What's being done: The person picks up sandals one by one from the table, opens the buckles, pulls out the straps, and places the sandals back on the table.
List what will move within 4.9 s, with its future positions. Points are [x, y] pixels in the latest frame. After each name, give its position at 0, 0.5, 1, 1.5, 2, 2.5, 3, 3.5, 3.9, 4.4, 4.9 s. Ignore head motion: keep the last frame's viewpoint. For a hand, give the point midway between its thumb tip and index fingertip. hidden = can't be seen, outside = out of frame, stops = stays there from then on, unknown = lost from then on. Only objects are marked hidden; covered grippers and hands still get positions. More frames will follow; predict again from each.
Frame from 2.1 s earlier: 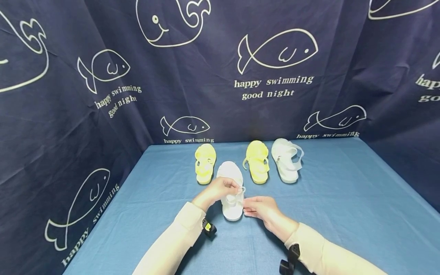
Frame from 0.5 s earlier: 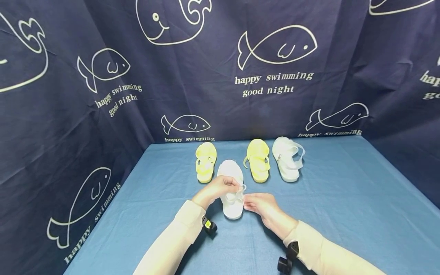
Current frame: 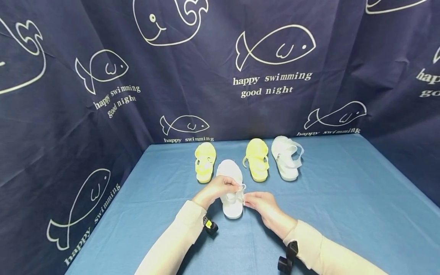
right hand: [249, 199] [248, 198] [247, 198] [248, 198] [247, 196] [247, 195] [248, 186] [250, 187] stops

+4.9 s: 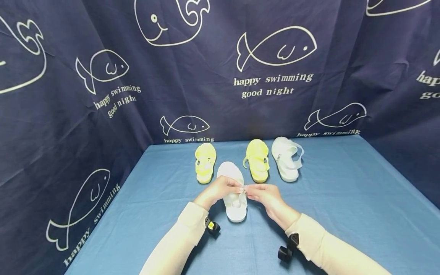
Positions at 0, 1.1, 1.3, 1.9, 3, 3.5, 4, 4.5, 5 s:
right hand: [251, 189] [251, 188] [251, 187] [251, 184] [249, 182] [250, 180] [253, 188] [252, 188] [256, 184]

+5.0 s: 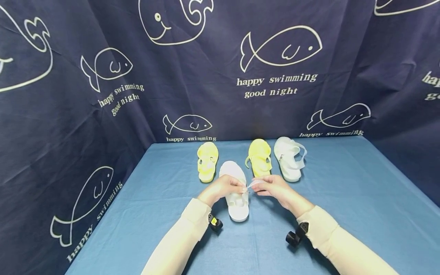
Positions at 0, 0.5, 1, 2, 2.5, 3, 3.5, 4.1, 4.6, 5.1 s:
left hand: [251, 191] [250, 190] [247, 190] [245, 188] [245, 186] [245, 185] [241, 182] [239, 181] stops
right hand: [258, 184] [254, 188] [247, 191] [249, 190] stops

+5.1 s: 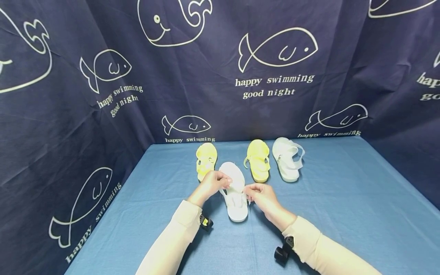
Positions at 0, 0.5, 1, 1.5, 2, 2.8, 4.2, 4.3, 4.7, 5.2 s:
left hand: [234, 182] [232, 185] [230, 181] [227, 182] [224, 178] [221, 176] [223, 171] [223, 172] [218, 173] [220, 178]

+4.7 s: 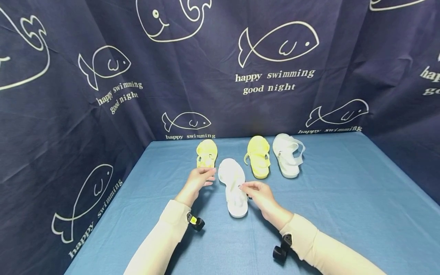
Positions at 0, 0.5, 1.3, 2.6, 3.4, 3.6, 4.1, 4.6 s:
white sandal: [234, 188] [234, 188] [234, 187] [233, 184] [232, 175] [232, 173] [232, 167] [233, 163]
left hand: [219, 170] [221, 175] [226, 189] [232, 193] [232, 183] [233, 181] [234, 175] [237, 169]
right hand: [245, 187] [248, 187] [251, 194] [245, 194] [244, 184] [244, 182] [244, 177] [242, 173]

